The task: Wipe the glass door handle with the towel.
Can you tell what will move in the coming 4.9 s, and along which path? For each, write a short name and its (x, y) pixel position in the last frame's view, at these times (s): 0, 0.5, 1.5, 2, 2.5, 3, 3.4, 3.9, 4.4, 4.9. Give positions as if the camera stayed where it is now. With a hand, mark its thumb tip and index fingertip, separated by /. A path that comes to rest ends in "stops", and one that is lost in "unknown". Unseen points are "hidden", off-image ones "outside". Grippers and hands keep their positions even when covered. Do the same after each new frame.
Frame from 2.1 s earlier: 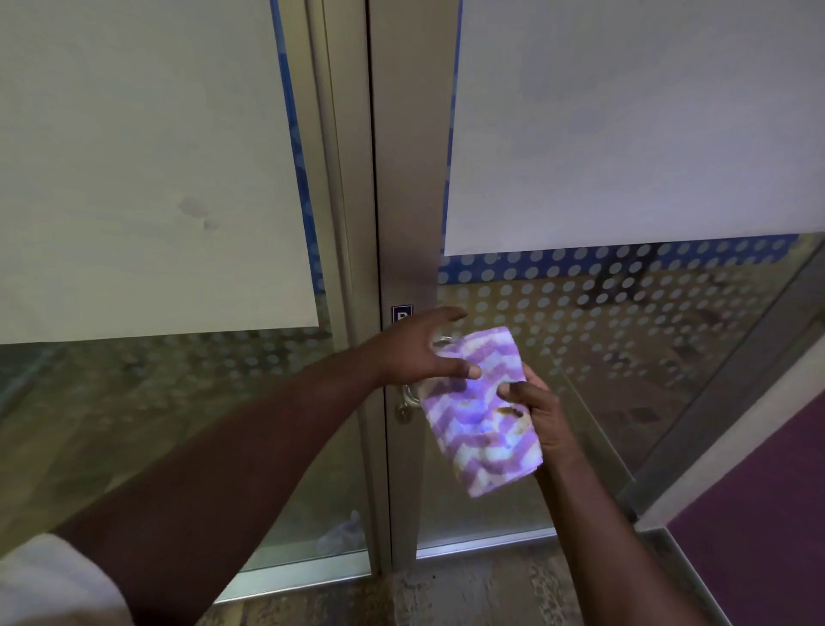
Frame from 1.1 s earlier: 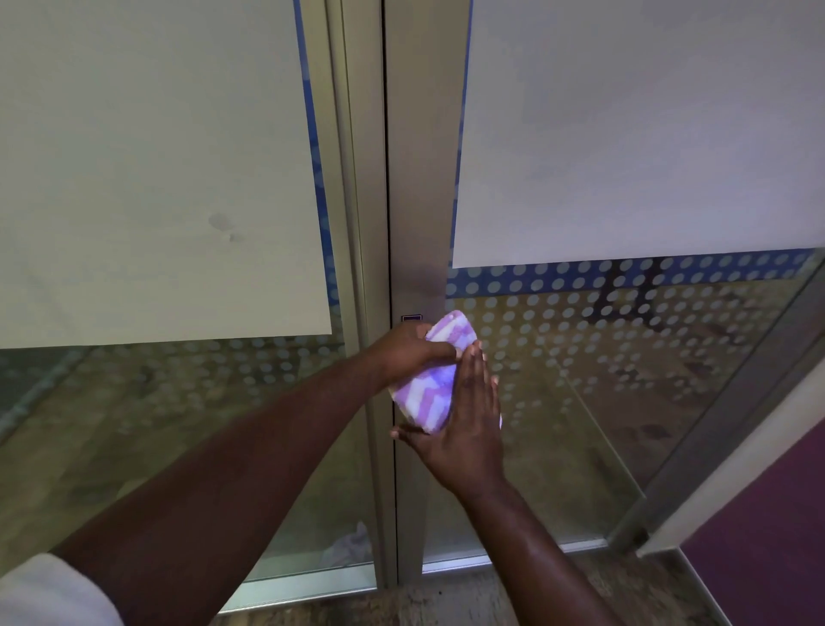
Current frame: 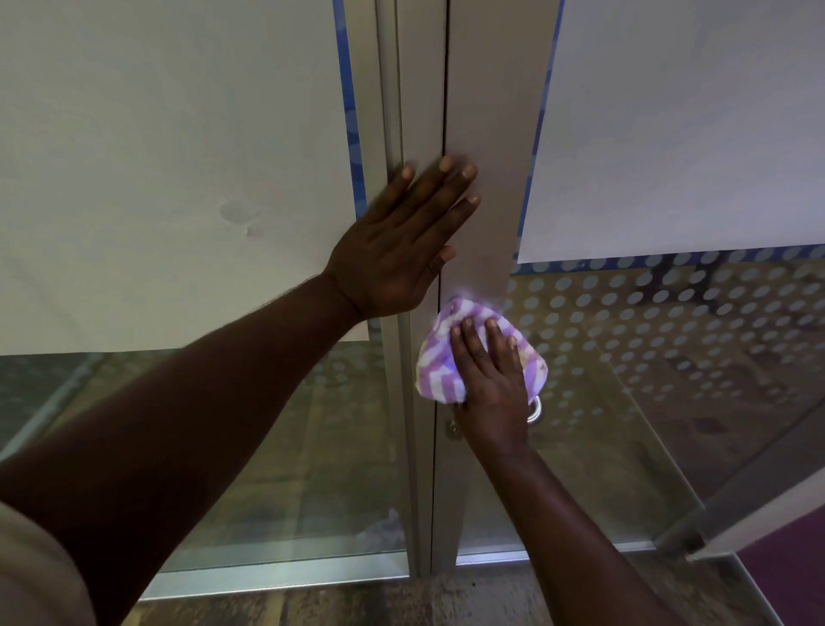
purple and white zigzag towel: (474, 351) (482, 367) (502, 394) (478, 362) (475, 412) (484, 421) (522, 412) (526, 441) (473, 443) (444, 440)
right hand: (461, 377)/(464, 328) (466, 392)/(457, 335) (491, 427)/(474, 377) (464, 394)/(457, 339) (460, 453)/(449, 405) (473, 466)/(460, 423) (537, 446)/(529, 401) (526, 437)/(531, 421) (468, 443)/(472, 422) (446, 433)/(433, 413)

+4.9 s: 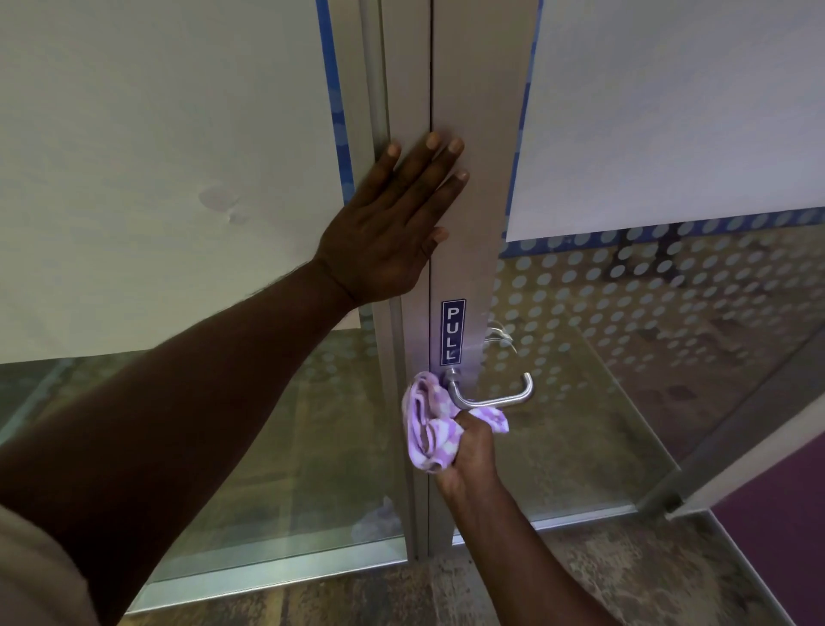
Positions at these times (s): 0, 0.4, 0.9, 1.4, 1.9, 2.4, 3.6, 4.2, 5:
purple and white zigzag towel: (441, 422) (458, 447) (455, 400) (449, 385) (461, 379) (482, 348) (507, 419) (477, 382) (476, 340)
left hand: (434, 213)/(444, 153) (433, 213)/(443, 156) (434, 214)/(443, 157) (433, 213)/(442, 157) (434, 214)/(444, 157) (450, 246)/(457, 187) (409, 361)/(423, 323) (416, 231)/(444, 188) (413, 225)/(444, 181)
right hand: (442, 415)/(428, 396) (472, 436)/(467, 444) (472, 389)/(472, 380) (468, 376)/(464, 368) (493, 358)/(463, 365) (487, 345)/(469, 339) (493, 449)/(487, 421) (441, 378)/(447, 374) (453, 331)/(462, 328)

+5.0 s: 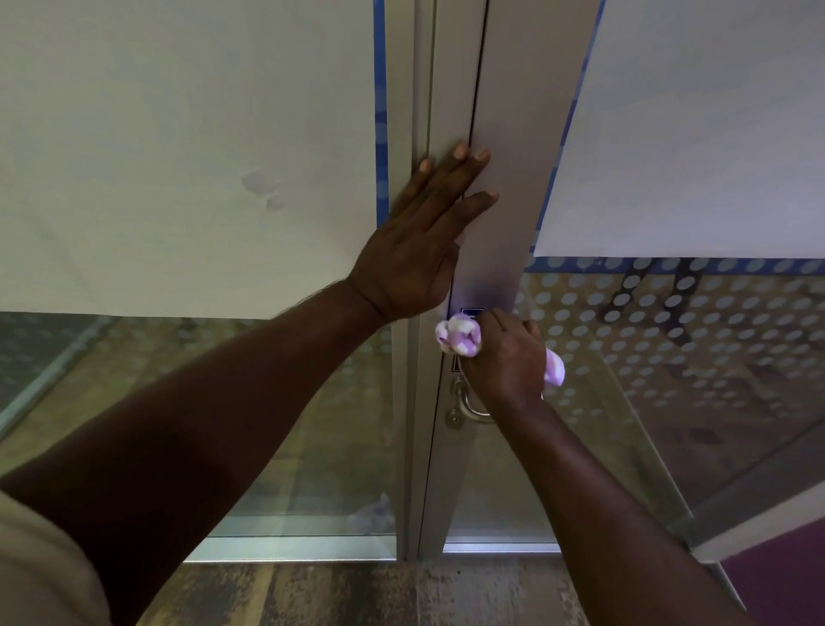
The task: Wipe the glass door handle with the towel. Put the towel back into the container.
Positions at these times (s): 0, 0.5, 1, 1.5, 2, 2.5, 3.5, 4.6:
purple and white zigzag towel: (490, 351) (536, 336) (560, 388) (563, 427) (588, 441) (654, 539) hidden hidden
left hand: (441, 229)/(477, 189) (447, 230)/(479, 191) (511, 363)/(486, 321) (532, 421)/(531, 417) (552, 430)/(542, 403) (578, 402)/(629, 453) unknown
right hand: (468, 338)/(477, 337) (527, 324)/(541, 325) (566, 360)/(566, 351) (572, 428)/(573, 401) (613, 445)/(616, 427) (724, 575)/(728, 597) unknown

